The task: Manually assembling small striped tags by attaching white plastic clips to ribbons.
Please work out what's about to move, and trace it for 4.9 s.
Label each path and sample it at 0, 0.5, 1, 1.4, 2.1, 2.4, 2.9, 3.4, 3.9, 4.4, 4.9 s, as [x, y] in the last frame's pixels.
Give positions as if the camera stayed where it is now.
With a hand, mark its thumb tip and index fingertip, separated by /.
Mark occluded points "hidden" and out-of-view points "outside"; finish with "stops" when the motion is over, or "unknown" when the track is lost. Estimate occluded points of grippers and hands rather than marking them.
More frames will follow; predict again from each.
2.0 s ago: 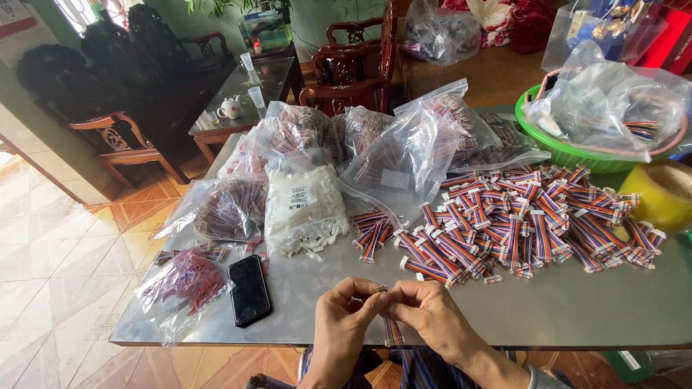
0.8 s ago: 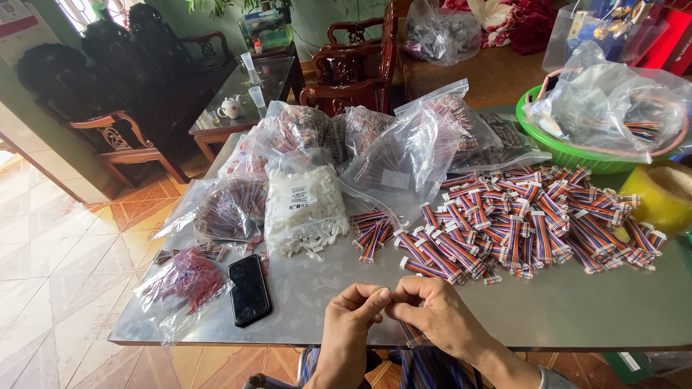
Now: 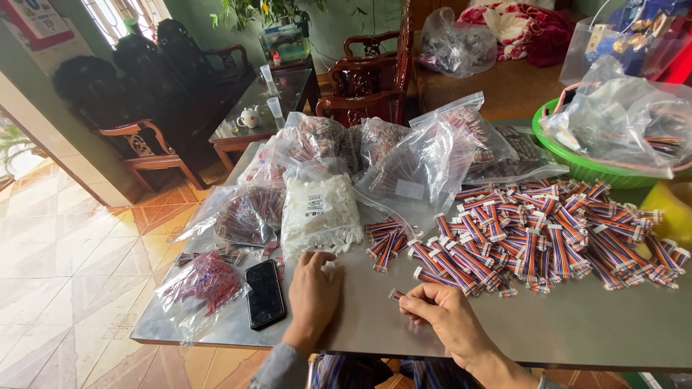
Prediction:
left hand: [340, 267]/[334, 259] [345, 264]/[344, 251] [364, 285]/[356, 270] [382, 299]/[385, 296] [384, 294]/[391, 286] [386, 295]/[396, 288] [390, 301]/[399, 294] [390, 312]/[398, 300] [391, 309]/[399, 304] [393, 308]/[401, 301] [387, 298]/[397, 298]
right hand: [402, 300]/[403, 311] [400, 302]/[402, 311] [401, 303]/[403, 312] [405, 297]/[402, 306] [404, 303]/[399, 311] [405, 304]/[404, 313] [407, 306]/[408, 321] [401, 315]/[407, 325] [401, 313]/[403, 323] stops

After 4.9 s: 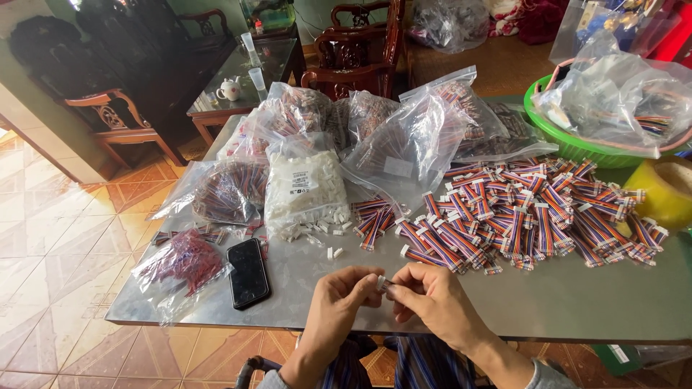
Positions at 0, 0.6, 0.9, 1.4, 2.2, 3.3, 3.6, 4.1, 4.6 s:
striped ribbon cable: [407, 290] [405, 293] [404, 290] [404, 289] [427, 256] stops
striped ribbon cable: hidden hidden hidden hidden [370, 228] [389, 306] [391, 304] [395, 310] [398, 296]
white plastic clip: [382, 283] hidden hidden hidden [407, 248] stops
left hand: [376, 276]/[386, 275] [382, 283]/[383, 297] [378, 276]/[378, 294] [381, 276]/[378, 295] [364, 247]/[362, 229] [384, 280]/[384, 289] [388, 281]/[384, 286] [390, 288]/[383, 293] [377, 278]/[370, 291]
right hand: [387, 288]/[388, 298] [384, 290]/[383, 298] [383, 291]/[387, 304] [385, 288]/[389, 304] [411, 260]/[416, 251] [374, 292]/[373, 300] [378, 290]/[381, 303] [377, 297]/[378, 309] [376, 289]/[374, 295]

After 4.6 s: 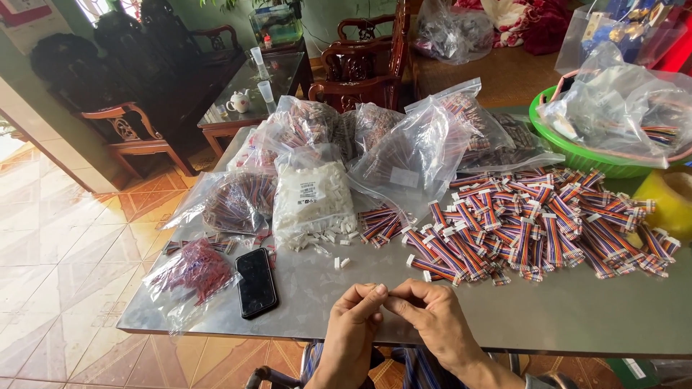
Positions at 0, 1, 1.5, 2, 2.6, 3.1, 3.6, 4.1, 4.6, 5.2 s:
striped ribbon cable: [404, 307] [417, 286] [417, 290] [418, 297] [416, 296] [415, 295] [413, 295] stops
white plastic clip: [345, 263] [381, 280] [387, 283] [393, 291] [390, 293] [390, 290] [389, 291] [388, 290] hidden hidden
left hand: [383, 289]/[376, 302] [377, 277]/[382, 273] [383, 280]/[388, 277] [386, 294]/[393, 283] [387, 294]/[393, 287] [386, 292]/[393, 286] [387, 291]/[392, 284] [385, 282]/[390, 293] [384, 282]/[388, 294] [384, 280]/[385, 298]
right hand: [382, 299]/[380, 306] [402, 287]/[397, 291] [401, 290]/[400, 299] [401, 294]/[405, 306] [399, 293]/[400, 303] [396, 297]/[399, 305] [396, 294]/[399, 301] [393, 297]/[392, 303] [392, 291]/[392, 302] [389, 298]/[393, 305]

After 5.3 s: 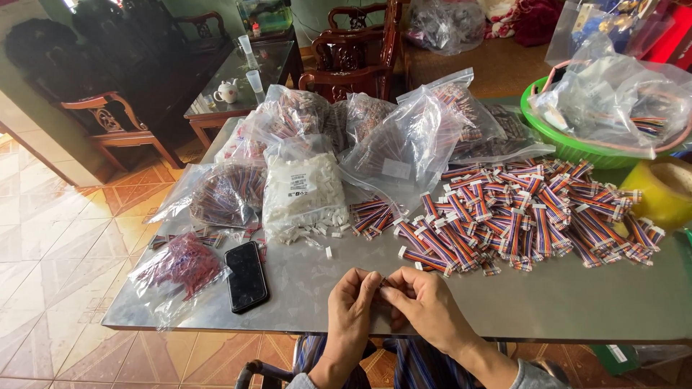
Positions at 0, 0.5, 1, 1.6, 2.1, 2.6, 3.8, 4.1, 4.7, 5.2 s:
striped ribbon cable: [402, 289] [423, 255] [420, 259] stops
striped ribbon cable: hidden hidden [380, 208] [391, 248] [393, 275] [389, 302] [395, 311] [397, 310] [397, 294] [406, 280]
white plastic clip: [329, 252] [329, 252] [329, 252] [329, 252] [329, 252] [329, 252] [329, 252] [329, 252] [329, 252] [349, 262]
left hand: [377, 273]/[376, 292] [376, 257]/[368, 247] [377, 223]/[372, 225] [388, 270]/[372, 261] [387, 295]/[372, 279] [385, 281]/[384, 282] [388, 284]/[387, 288] [387, 284]/[382, 284] [376, 276]/[372, 293] [330, 248]/[326, 252]
right hand: [381, 287]/[383, 298] [414, 254]/[419, 250] [412, 266]/[417, 249] [389, 268]/[388, 266] [384, 284]/[385, 284] [379, 291]/[381, 301] [378, 296]/[376, 305] [379, 293]/[380, 305] [379, 286]/[376, 295] [392, 279]/[398, 291]

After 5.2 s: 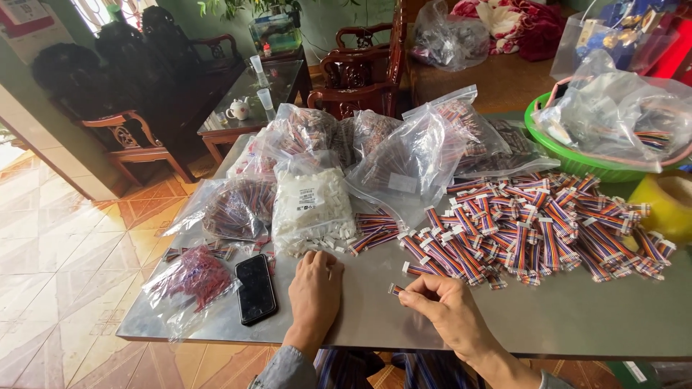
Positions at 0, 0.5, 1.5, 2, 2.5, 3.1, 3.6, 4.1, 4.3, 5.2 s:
white plastic clip: [358, 277] [381, 290] [391, 297] [391, 301] [393, 300] [390, 301] [390, 301] [387, 298] [384, 301] hidden
left hand: [339, 263]/[335, 267] [387, 296]/[380, 293] [387, 297]/[394, 288] [389, 304]/[394, 292] [390, 304]/[395, 290] [386, 301]/[392, 295] [387, 302]/[395, 295] [382, 296]/[391, 296] [381, 293]/[387, 308] [385, 297]/[389, 311]
right hand: [400, 295]/[406, 307] [404, 291]/[402, 299] [401, 300]/[406, 314] [402, 301]/[404, 317] [408, 302]/[415, 317] [399, 303]/[402, 316] [399, 311]/[406, 316] [394, 307]/[397, 317] [389, 309]/[393, 319] [390, 303]/[394, 317]

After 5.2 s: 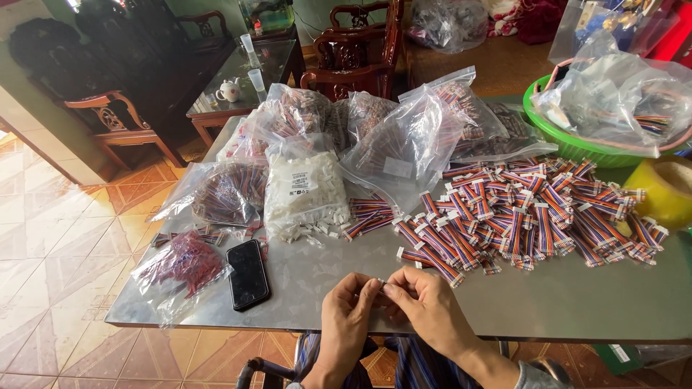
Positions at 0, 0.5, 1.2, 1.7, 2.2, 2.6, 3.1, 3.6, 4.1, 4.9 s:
striped ribbon cable: [402, 292] [398, 289] [399, 289] [417, 260] stops
striped ribbon cable: hidden hidden hidden hidden hidden [401, 261] [392, 263] [391, 286] [389, 304] [401, 310]
left hand: [378, 280]/[381, 294] [374, 274]/[376, 290] [376, 276]/[375, 294] [343, 232]/[353, 229] [346, 223]/[346, 228] [392, 270]/[378, 263] [392, 286]/[374, 269] [393, 309]/[377, 289] [387, 282]/[383, 285] [392, 280]/[382, 289]
right hand: [383, 287]/[387, 300] [380, 290]/[383, 300] [379, 288]/[387, 305] [409, 276]/[410, 255] [412, 273]/[413, 255] [392, 263]/[389, 270] [383, 283]/[382, 282] [385, 281]/[387, 283] [375, 292]/[385, 305] [382, 295]/[395, 308]

